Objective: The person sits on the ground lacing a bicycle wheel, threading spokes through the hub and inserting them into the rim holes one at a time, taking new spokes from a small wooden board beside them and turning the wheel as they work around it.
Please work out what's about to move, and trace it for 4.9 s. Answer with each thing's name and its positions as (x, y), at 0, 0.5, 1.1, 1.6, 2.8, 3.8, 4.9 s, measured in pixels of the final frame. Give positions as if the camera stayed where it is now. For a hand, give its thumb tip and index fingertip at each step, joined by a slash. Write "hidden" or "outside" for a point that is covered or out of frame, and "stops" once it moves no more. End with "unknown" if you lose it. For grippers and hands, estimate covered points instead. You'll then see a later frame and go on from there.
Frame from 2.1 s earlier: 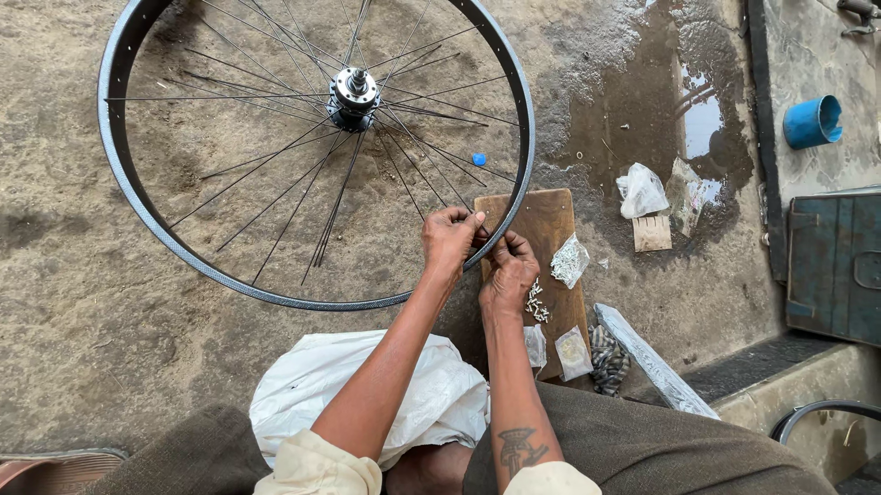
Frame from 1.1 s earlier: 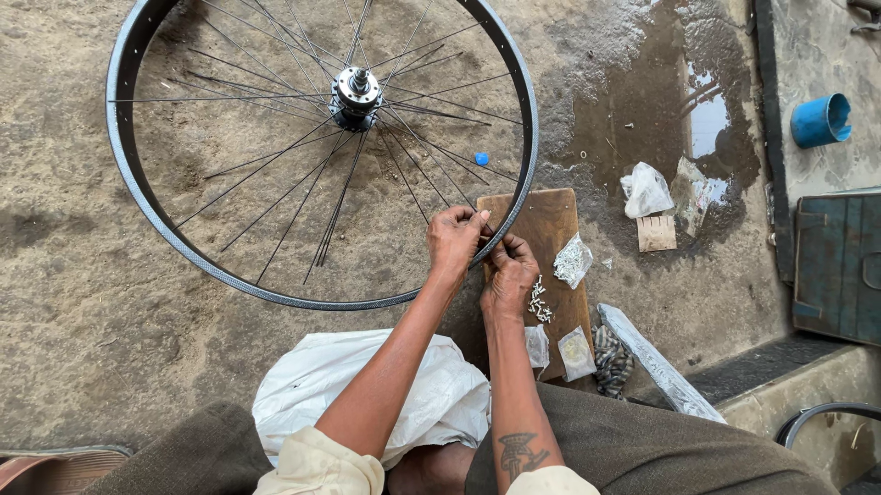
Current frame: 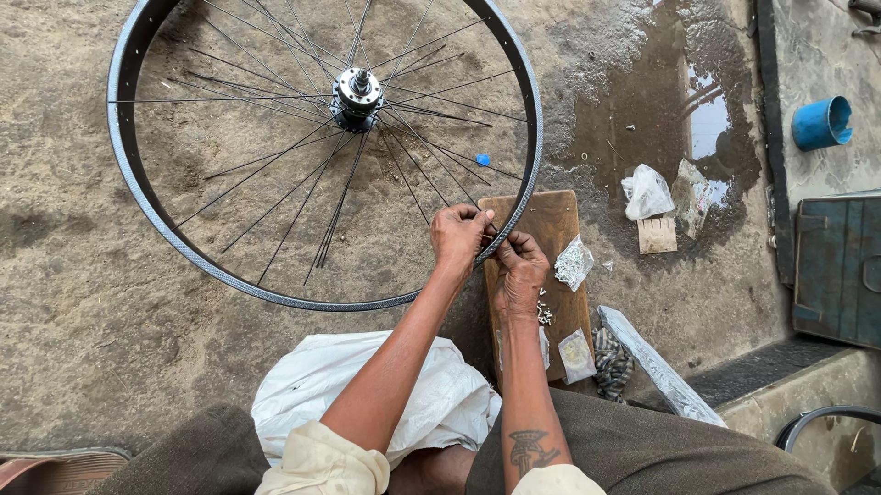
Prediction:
black bicycle wheel with hub and spokes: (337, 100) (339, 100) (344, 113) (346, 117) (340, 117) stops
left hand: (491, 212)/(488, 218) (492, 214)/(488, 219) (502, 226)/(490, 225) (496, 227)/(486, 223) (495, 223)/(485, 221) (492, 223)/(482, 228) (487, 231)/(492, 220)
right hand: (502, 237)/(503, 234) (503, 237)/(505, 234) (497, 241)/(503, 235) (497, 239)/(501, 235) (493, 240)/(499, 231) (493, 239)/(497, 234) (507, 204)/(522, 187)

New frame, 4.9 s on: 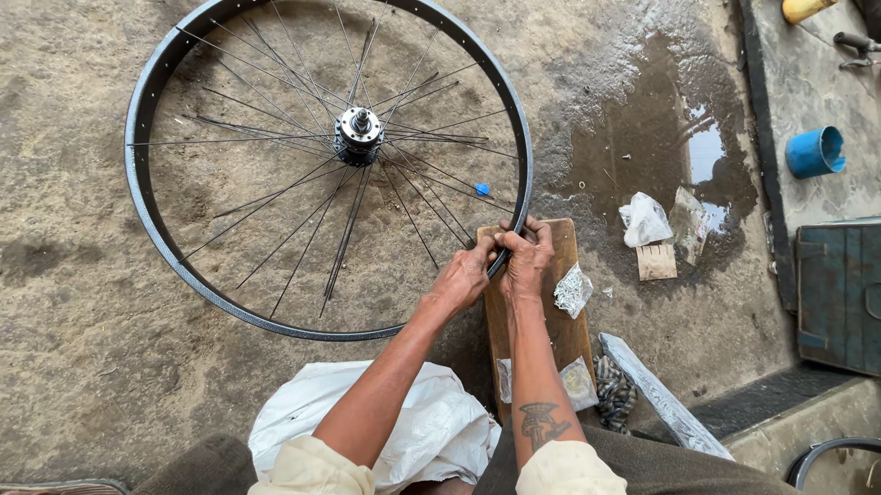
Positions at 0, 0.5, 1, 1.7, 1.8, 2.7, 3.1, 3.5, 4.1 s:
black bicycle wheel with hub and spokes: (339, 147) (342, 151) (344, 152) (347, 154) (346, 154) (355, 153) (358, 160) (357, 156) (357, 152)
left hand: (486, 259)/(491, 249) (488, 266)/(497, 249) (492, 265)/(490, 258) (503, 247)/(501, 246) (499, 245)/(501, 240) (368, 195)/(368, 197) (356, 205)/(348, 206) (343, 173)/(325, 160) (365, 185)/(347, 180)
right hand: (505, 234)/(520, 217) (515, 231)/(526, 217) (531, 189)/(538, 172) (528, 167)/(530, 147) (528, 167)/(531, 146) (514, 166)/(526, 142) (522, 157)/(529, 133) (518, 143)/(528, 119) (520, 194)/(546, 181)

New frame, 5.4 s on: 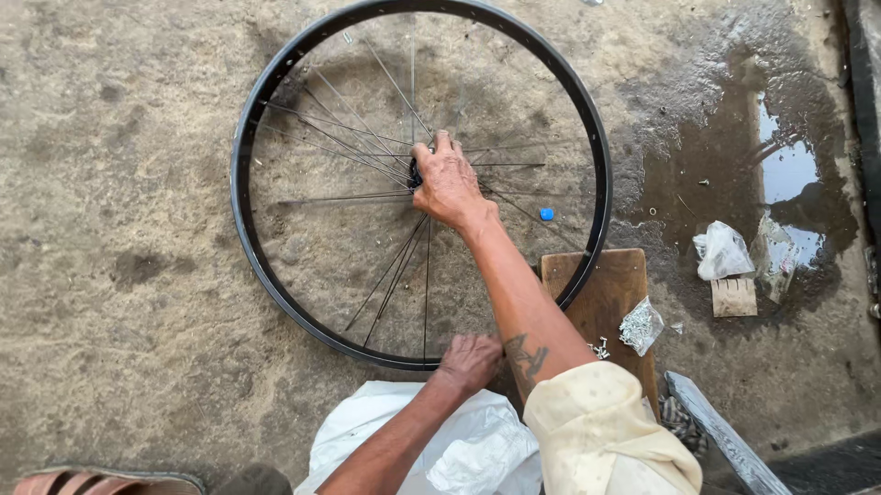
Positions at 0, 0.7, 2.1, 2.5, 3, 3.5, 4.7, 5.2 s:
black bicycle wheel with hub and spokes: (423, 179) (421, 174) (418, 172) (417, 174) (409, 170) stops
left hand: (495, 354)/(492, 345) (507, 345)/(497, 336) (397, 232)/(399, 239) (499, 239)/(508, 236) (528, 304)/(530, 292) (535, 271)/(536, 280) (556, 271)/(549, 276) (559, 271)/(553, 277)
right hand: (428, 185)/(420, 156) (496, 161)/(491, 152) (536, 257)/(535, 250) (522, 283)/(526, 286) (546, 291)/(540, 281) (582, 269)/(580, 264) (604, 338)/(609, 337) (603, 336)/(609, 340)

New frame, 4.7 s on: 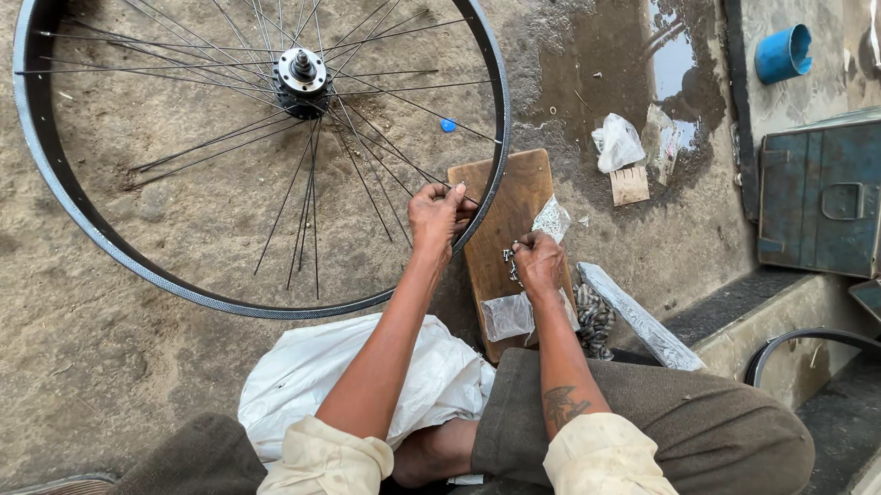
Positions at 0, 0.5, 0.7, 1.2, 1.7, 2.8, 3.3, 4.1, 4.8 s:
black bicycle wheel with hub and spokes: (275, 88) (278, 90) (280, 93) (283, 95) (283, 93) (280, 89) (279, 91) (276, 94) (277, 106)
left hand: (463, 182)/(457, 190) (466, 183)/(461, 190) (466, 183)/(462, 189) (467, 187)/(465, 196) (468, 186)/(465, 195) (456, 185)/(454, 186) (449, 183)/(441, 183) (453, 193)/(439, 184) (464, 195)/(458, 190)
right hand: (518, 242)/(522, 240) (516, 240)/(523, 243) (523, 232)/(526, 229) (508, 215)/(509, 206) (490, 212)/(492, 207) (473, 209)/(479, 205) stops

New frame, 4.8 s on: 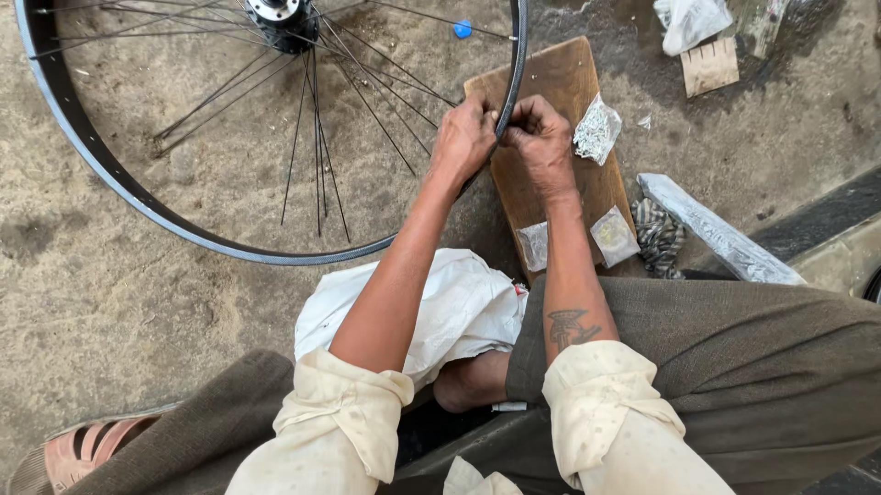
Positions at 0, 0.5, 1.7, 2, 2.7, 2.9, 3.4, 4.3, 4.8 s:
black bicycle wheel with hub and spokes: (277, 41) (276, 27) (276, 28) (275, 31) (276, 22) (276, 32) stops
left hand: (496, 108)/(489, 104) (508, 90)/(494, 94) (521, 81)/(511, 72) (505, 100)/(500, 92) (503, 96)/(492, 95) (499, 98)/(488, 105) (496, 102)/(485, 110) (501, 95)/(491, 104) (494, 98)/(494, 89)
right hand: (499, 124)/(506, 118) (500, 117)/(507, 113) (412, 402)/(403, 391) (435, 343)/(428, 332) (662, 65)/(642, 59) (602, 121)/(595, 119) (549, 168)/(551, 159) (548, 162)/(550, 158) (556, 151)/(551, 149)

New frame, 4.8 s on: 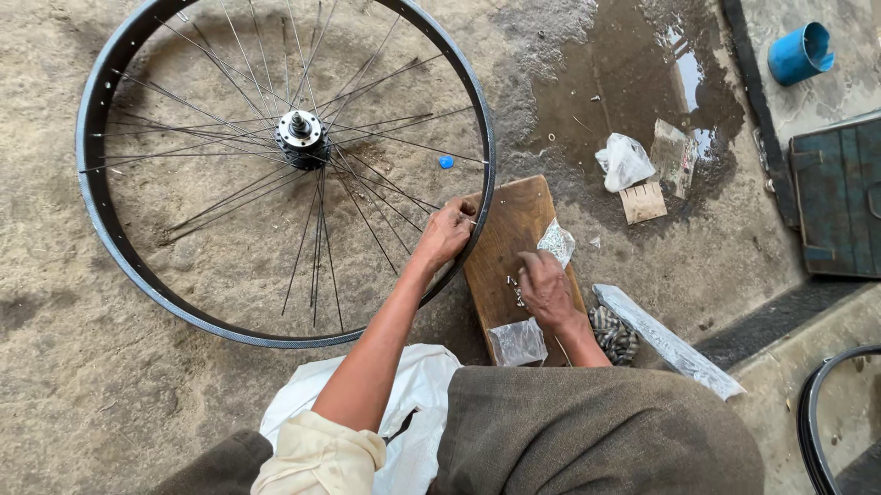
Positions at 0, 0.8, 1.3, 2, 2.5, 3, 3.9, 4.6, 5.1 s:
black bicycle wheel with hub and spokes: (290, 151) (296, 150) (298, 151) (300, 157) (313, 158) (319, 158) (331, 167) (340, 166) (338, 170)
left hand: (469, 217)/(470, 210) (427, 208)/(419, 222) (442, 220)/(445, 233) (459, 210)/(462, 224) (461, 209)/(465, 220) (465, 230)/(444, 248) (113, 112)/(82, 110) (142, 129)/(127, 129) (134, 117)/(108, 121)
right hand: (523, 265)/(518, 262) (485, 222)/(481, 224) (496, 193)/(490, 196) (513, 188)/(507, 186) (525, 263)/(527, 259) (411, 139)/(420, 134) (224, 37)/(221, 21) (210, 42)/(202, 12) (230, 40)/(218, 18)

